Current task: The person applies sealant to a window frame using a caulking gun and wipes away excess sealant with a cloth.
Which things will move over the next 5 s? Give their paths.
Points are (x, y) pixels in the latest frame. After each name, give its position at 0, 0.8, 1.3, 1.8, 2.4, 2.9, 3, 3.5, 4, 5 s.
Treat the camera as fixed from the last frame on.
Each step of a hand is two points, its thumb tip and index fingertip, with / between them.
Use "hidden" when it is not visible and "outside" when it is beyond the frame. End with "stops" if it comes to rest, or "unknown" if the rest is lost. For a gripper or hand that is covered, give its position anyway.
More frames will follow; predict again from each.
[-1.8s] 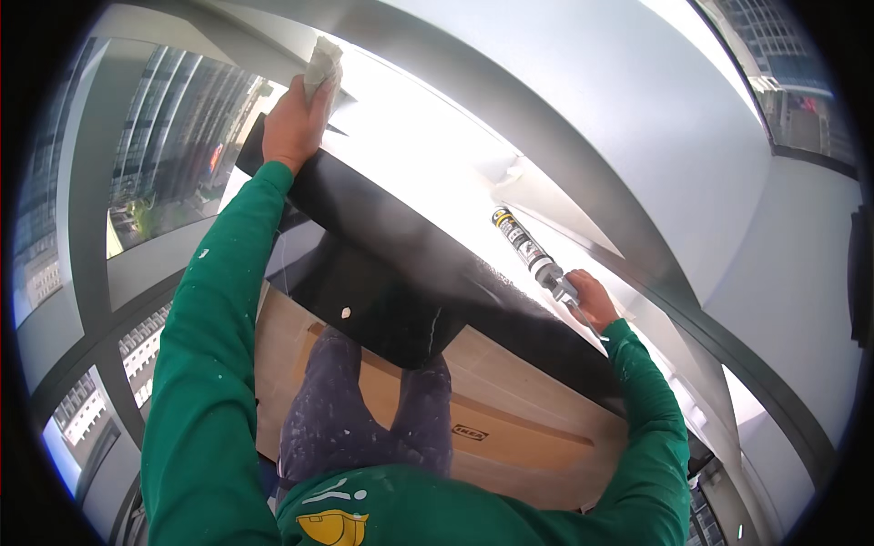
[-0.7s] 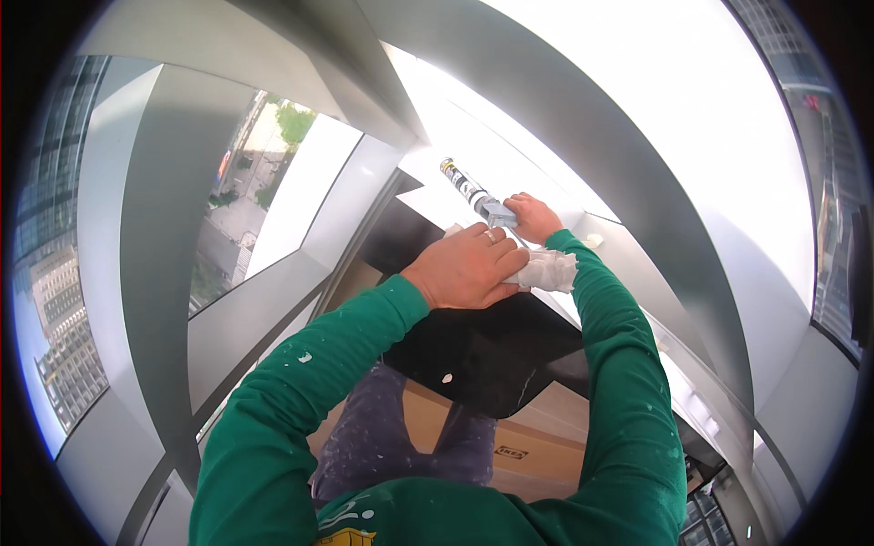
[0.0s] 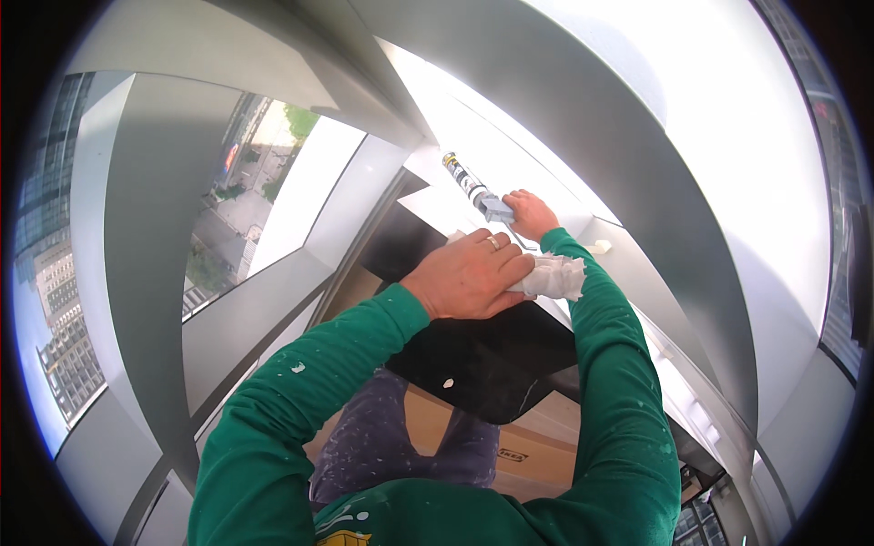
caulking gun with sealant tube: (478, 192) (476, 196) (480, 184) (478, 175) (503, 202) (584, 346) (577, 377) (428, 434) (464, 504) outside
crumpled white cloth: (552, 276) (555, 278) (554, 278) (552, 276) (438, 179) (405, 134) (400, 139) (445, 412) (487, 510) outside
left hand: (522, 298)/(526, 266) (524, 303)/(528, 267) (523, 302)/(528, 266) (520, 301)/(522, 263) (418, 209)/(415, 175) (397, 160)/(393, 125) (394, 167)/(387, 129) (387, 391)/(434, 372) outside/(484, 462) outside
right hand: (510, 217)/(506, 208) (506, 219)/(508, 215) (498, 209)/(506, 212) (491, 197)/(499, 204) (514, 230)/(524, 227) (571, 422)/(586, 423) (553, 457)/(566, 454) (466, 493)/(470, 480) (515, 523)/(531, 523) outside

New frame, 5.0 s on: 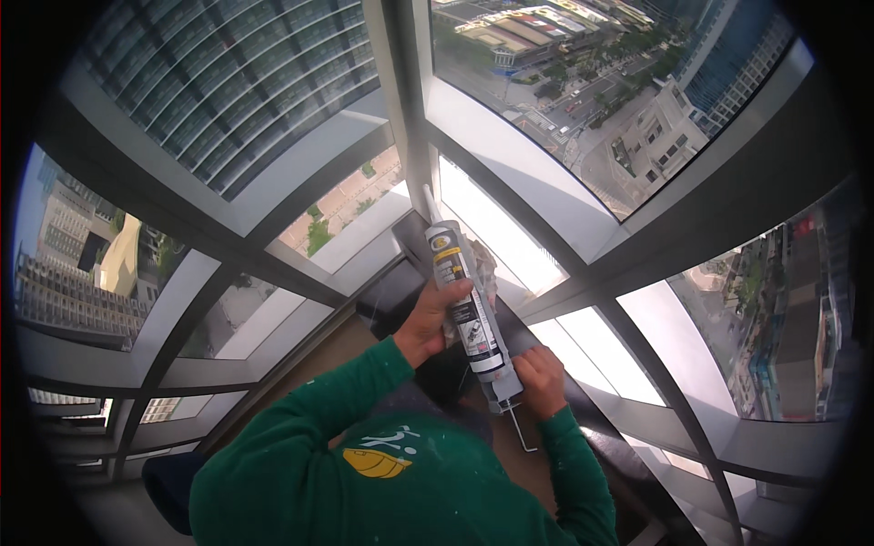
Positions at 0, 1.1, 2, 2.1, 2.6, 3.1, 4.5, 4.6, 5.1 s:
caulking gun with sealant tube: (470, 311) (428, 329) (409, 338) (408, 339) (430, 359) (431, 357) (435, 322) stops
crumpled white cloth: (483, 270) (433, 290) (429, 325) (442, 333) (478, 375) (477, 378) (457, 336) stops
left hand: (469, 284)/(481, 269) (428, 365)/(454, 297) (400, 338)/(420, 317) (411, 342)/(435, 326) (454, 373)/(472, 368) (455, 378)/(474, 372) (423, 203)/(418, 194) stops
right hand: (516, 372)/(516, 367) (500, 307)/(480, 270) (512, 365)/(500, 349) (506, 369)/(495, 355) (526, 414)/(519, 400) (529, 386)/(521, 371) (516, 325)/(510, 331) (516, 325)/(510, 331) (512, 331)/(509, 334)

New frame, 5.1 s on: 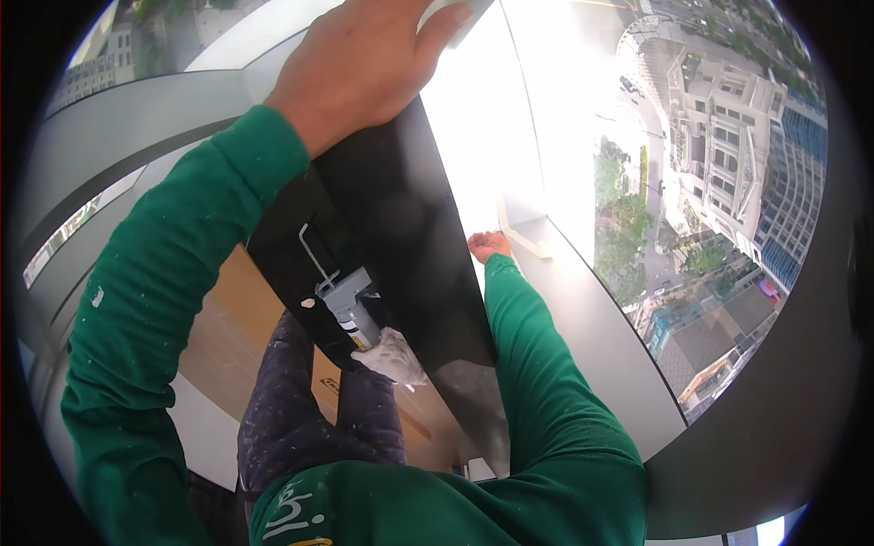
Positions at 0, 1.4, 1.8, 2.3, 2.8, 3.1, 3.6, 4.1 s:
left hand: (463, 8)/outside (456, 12)/outside (449, 12)/outside (453, 12)/outside (444, 9)/outside (435, 10)/outside (440, 8)/outside (446, 8)/outside
right hand: (492, 230)/(485, 230) (478, 231)/(491, 224) (480, 250)/(491, 248) (479, 252)/(496, 251) (473, 206)/(481, 200) (464, 196)/(481, 191) (478, 260)/(475, 252) (477, 257)/(475, 238)

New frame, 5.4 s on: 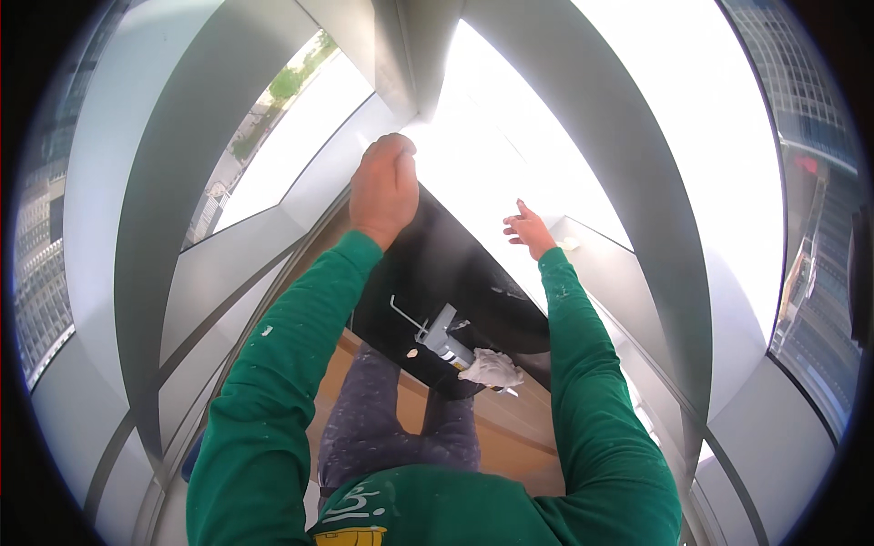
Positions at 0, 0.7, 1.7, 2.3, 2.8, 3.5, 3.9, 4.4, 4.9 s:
left hand: (403, 154)/(409, 153) (390, 155)/(402, 144) (399, 150)/(405, 139) (400, 152)/(405, 139) (399, 150)/(405, 140) (398, 148)/(404, 140) (397, 148)/(401, 140) (398, 148)/(400, 137) (406, 147)/(404, 127)
right hand: (510, 218)/(518, 201) (480, 176)/(474, 155) (457, 140)/(438, 126) (460, 138)/(436, 130) (463, 137)/(441, 136) (444, 151)/(435, 142) (459, 171)/(451, 161) (502, 201)/(493, 185) (562, 282)/(576, 261)

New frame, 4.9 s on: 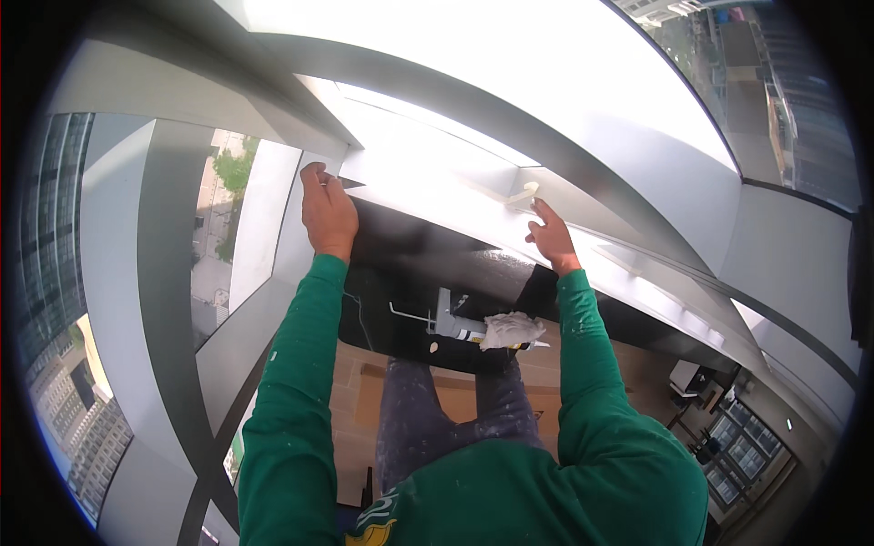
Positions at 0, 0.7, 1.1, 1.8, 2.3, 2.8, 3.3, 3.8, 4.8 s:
crumpled white cloth: (511, 330) (511, 330) (511, 330) (508, 320) (533, 366) (532, 371) (526, 377) (503, 352) (447, 98)
left hand: (330, 178)/(323, 165) (325, 170)/(311, 160) (327, 162)/(307, 155) (492, 334)/(496, 316) (515, 378)/(522, 365) (509, 376)/(519, 361) (530, 390)/(523, 365) (500, 356)/(498, 340) (445, 101)/(441, 87)
right hand: (530, 223)/(535, 199) (554, 260)/(570, 238) (527, 350)/(539, 327) (548, 391)/(563, 366) (526, 412)/(536, 381) (548, 405)/(558, 365) (533, 418)/(533, 386) (518, 414)/(513, 374) (497, 197)/(496, 193)

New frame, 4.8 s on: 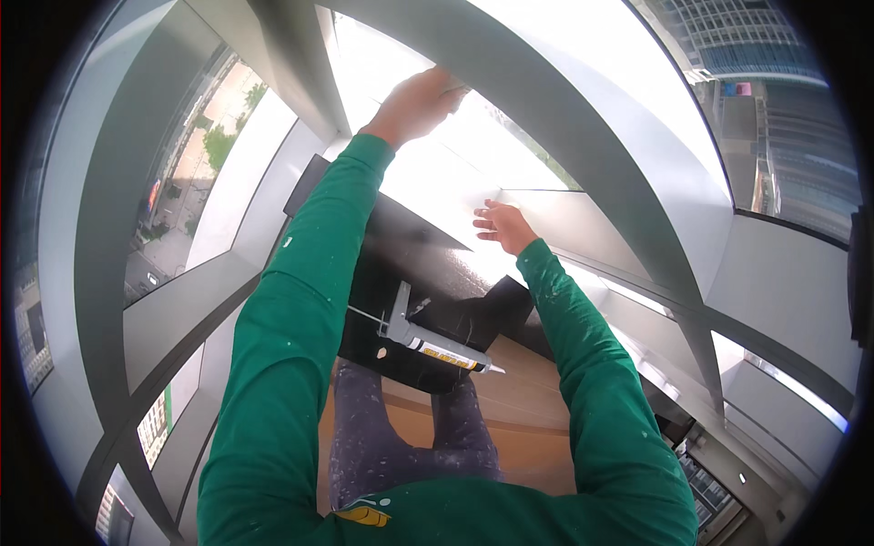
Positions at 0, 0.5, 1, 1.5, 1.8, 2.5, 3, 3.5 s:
crumpled white cloth: (459, 90) (501, 71) (481, 76) (502, 74) (505, 78) (514, 81) (530, 80) (527, 79)
left hand: (458, 91)/(456, 79) (465, 92)/(477, 72) (469, 88)/(489, 63) (471, 87)/(496, 66) (470, 90)/(504, 66) (480, 94)/(500, 74) stops
right hand: (483, 209)/(481, 205) (473, 259)/(477, 247) (471, 255)/(487, 246) (470, 252)/(494, 241) (471, 252)/(496, 239) (469, 251)/(494, 238) (474, 254)/(491, 240) (471, 250)/(488, 233)

